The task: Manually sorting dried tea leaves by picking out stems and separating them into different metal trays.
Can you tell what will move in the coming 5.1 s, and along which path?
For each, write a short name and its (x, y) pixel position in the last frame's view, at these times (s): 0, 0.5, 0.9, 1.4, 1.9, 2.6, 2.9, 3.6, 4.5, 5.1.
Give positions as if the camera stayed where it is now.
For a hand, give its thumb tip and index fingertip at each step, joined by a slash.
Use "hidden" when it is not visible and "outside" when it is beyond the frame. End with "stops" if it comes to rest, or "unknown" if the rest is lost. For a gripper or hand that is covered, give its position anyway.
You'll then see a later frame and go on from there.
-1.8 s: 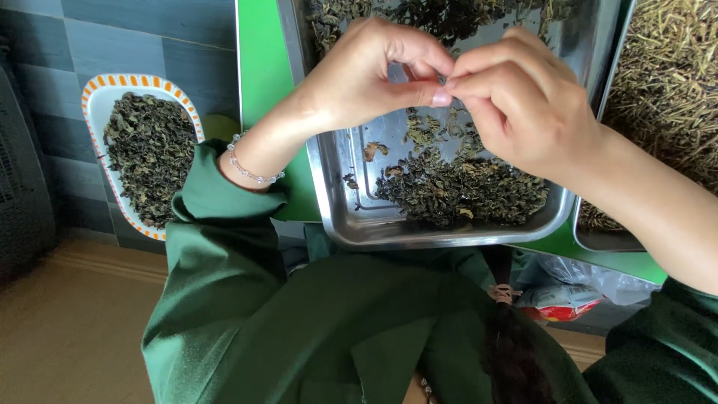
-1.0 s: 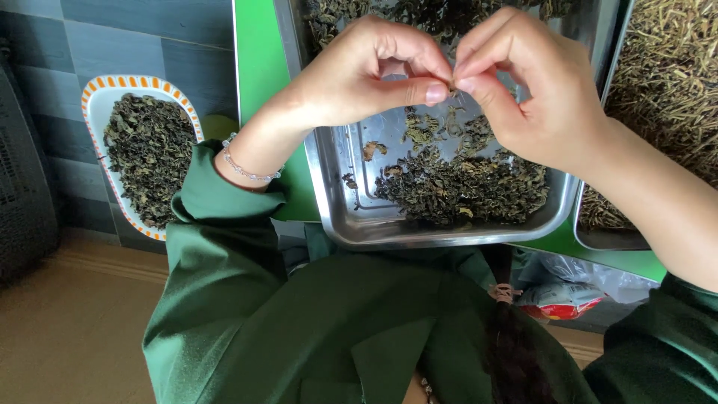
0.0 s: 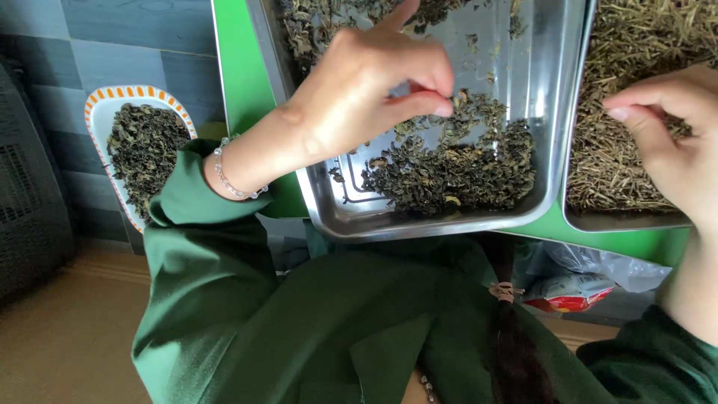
left hand: (455, 107)/(437, 100) (625, 162)/(618, 159) outside/(707, 119) outside outside (384, 20)/(379, 24) (382, 17)/(377, 24) (386, 19)/(377, 10) (385, 23)/(379, 29) (387, 39)/(377, 49)
right hand: (615, 99)/(609, 100) (662, 155)/(665, 141) (678, 198)/(671, 183) (697, 199)/(678, 193) (536, 158)/(535, 120) (451, 41)/(478, 13) (443, 37)/(454, 21) (434, 21)/(440, 23) (626, 33)/(619, 34) (441, 30)/(446, 26)

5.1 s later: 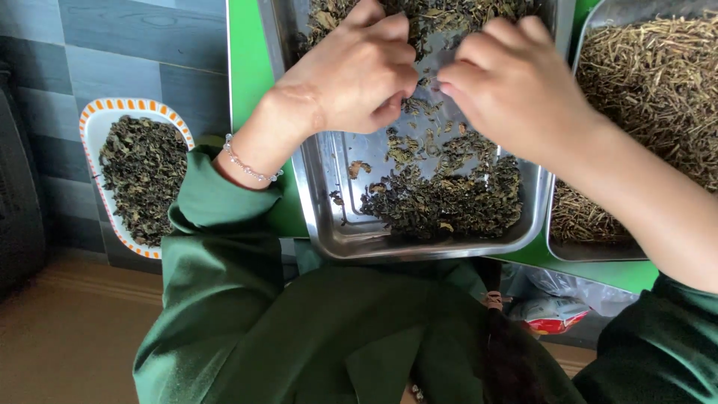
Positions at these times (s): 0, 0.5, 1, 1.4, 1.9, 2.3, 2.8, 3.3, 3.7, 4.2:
left hand: (398, 88)/(388, 96) (387, 54)/(394, 60) (388, 51)/(390, 63) (410, 75)/(410, 68) (418, 109)/(446, 95) (417, 107)/(417, 93) (411, 86)/(416, 83) (407, 78)/(414, 77) (415, 92)/(423, 93) (418, 97)/(402, 97)
right hand: (447, 83)/(451, 80) (451, 79)/(463, 70) (624, 103)/(637, 114) (500, 86)/(498, 56) (483, 107)/(476, 89) (467, 101)/(476, 105) (494, 94)/(492, 107) (486, 98)/(484, 100) (482, 97)/(488, 103) (470, 98)/(477, 108)

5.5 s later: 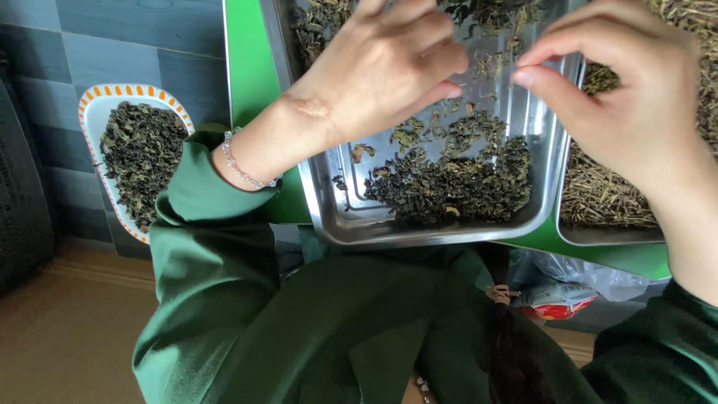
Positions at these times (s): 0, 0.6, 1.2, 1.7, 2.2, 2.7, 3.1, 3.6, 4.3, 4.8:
small dark tea leaf with stem: hidden hidden hidden hidden hidden hidden hidden hidden (531, 169) (532, 141)
left hand: (452, 93)/(444, 67) (478, 58)/(485, 50) (468, 68)/(459, 68) (422, 15)/(438, 6) (540, 86)/(538, 95) (599, 99)/(573, 95) (475, 129)/(477, 123) (470, 118)/(460, 120) (527, 170)/(518, 171) (522, 138)/(521, 142)
right hand: (517, 60)/(530, 60) (271, 371)/(248, 344) (262, 374)/(225, 373) (263, 382)/(229, 379) (271, 377)/(230, 370) (285, 348)/(262, 343) (289, 355)/(266, 361) (355, 307)/(339, 303) (517, 176)/(536, 165) (539, 144)/(531, 142)

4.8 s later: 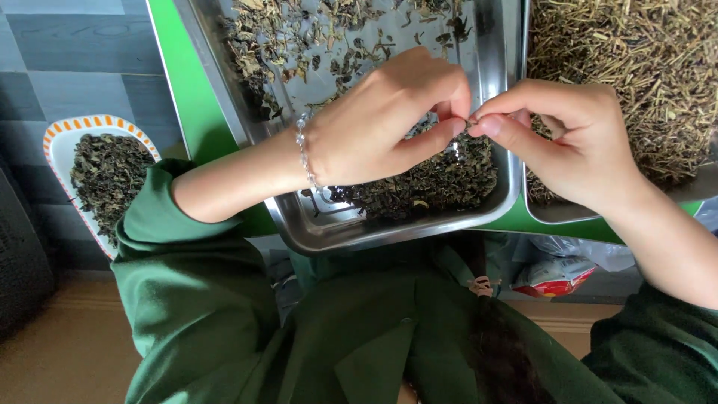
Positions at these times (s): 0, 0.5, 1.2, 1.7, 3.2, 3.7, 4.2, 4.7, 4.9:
left hand: (459, 120)/(456, 125) (487, 121)/(465, 115) (438, 86)/(411, 105) (420, 94)/(408, 105) (454, 129)/(433, 126) (306, 6)/(344, 37) (359, 66)/(349, 82) (380, 84)/(371, 63) (368, 71)/(358, 59)
right hand: (482, 124)/(474, 122) (480, 124)/(478, 131) (639, 69)/(627, 55) (472, 130)/(459, 120) (474, 134)/(474, 128) (592, 89)/(598, 79) (438, 78)/(447, 68) (413, 81)/(419, 71) (425, 67)/(419, 69)

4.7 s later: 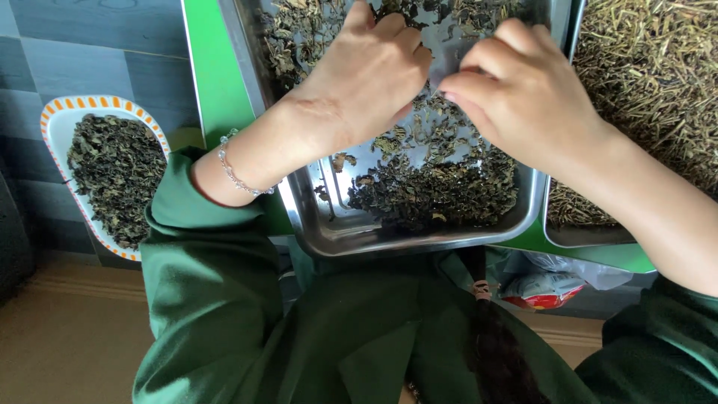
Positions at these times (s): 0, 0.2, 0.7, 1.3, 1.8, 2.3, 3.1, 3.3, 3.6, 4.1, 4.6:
left hand: (409, 93)/(403, 71) (399, 79)/(391, 66) (381, 85)/(358, 107) (404, 85)/(397, 83) (369, 65)/(378, 76) (403, 55)/(399, 60) (460, 77)/(450, 66) (438, 81)/(434, 86) (425, 85)/(404, 78) (384, 56)/(391, 55) (393, 73)/(386, 50)
right hand: (445, 94)/(452, 85) (457, 82)/(452, 83) (508, 98)/(515, 93) (493, 118)/(461, 90) (430, 80)/(439, 85) (432, 67)/(442, 73) (453, 75)/(457, 70) (489, 93)/(488, 90) (613, 106)/(600, 108) (465, 62)/(462, 71) (438, 55)/(451, 54)

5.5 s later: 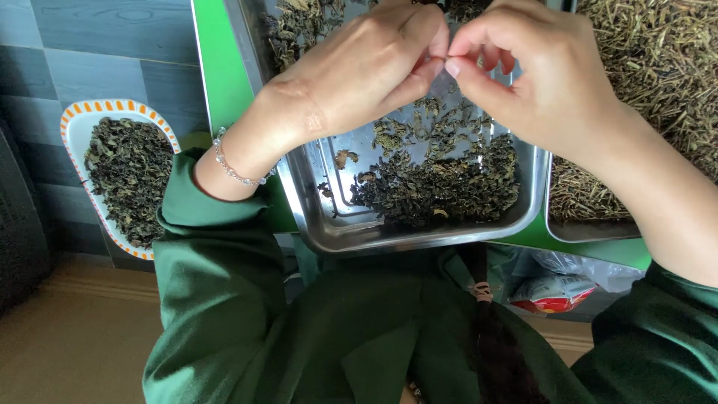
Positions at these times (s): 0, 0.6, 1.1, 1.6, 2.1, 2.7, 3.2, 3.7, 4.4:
left hand: (431, 55)/(429, 62) (379, 46)/(409, 48) (390, 46)/(394, 47) (390, 49)/(396, 42) (396, 46)/(400, 39) (398, 46)/(403, 37) (389, 44)/(395, 38) (362, 38)/(383, 31) (352, 42)/(370, 53)
right hand: (451, 58)/(457, 61) (629, 74)/(647, 60) (460, 30)/(470, 30) (632, 64)/(622, 65) (547, 14)/(536, 30) (487, 37)/(490, 34) (565, 43)/(580, 28) (581, 56)/(593, 52) (423, 69)/(419, 60)

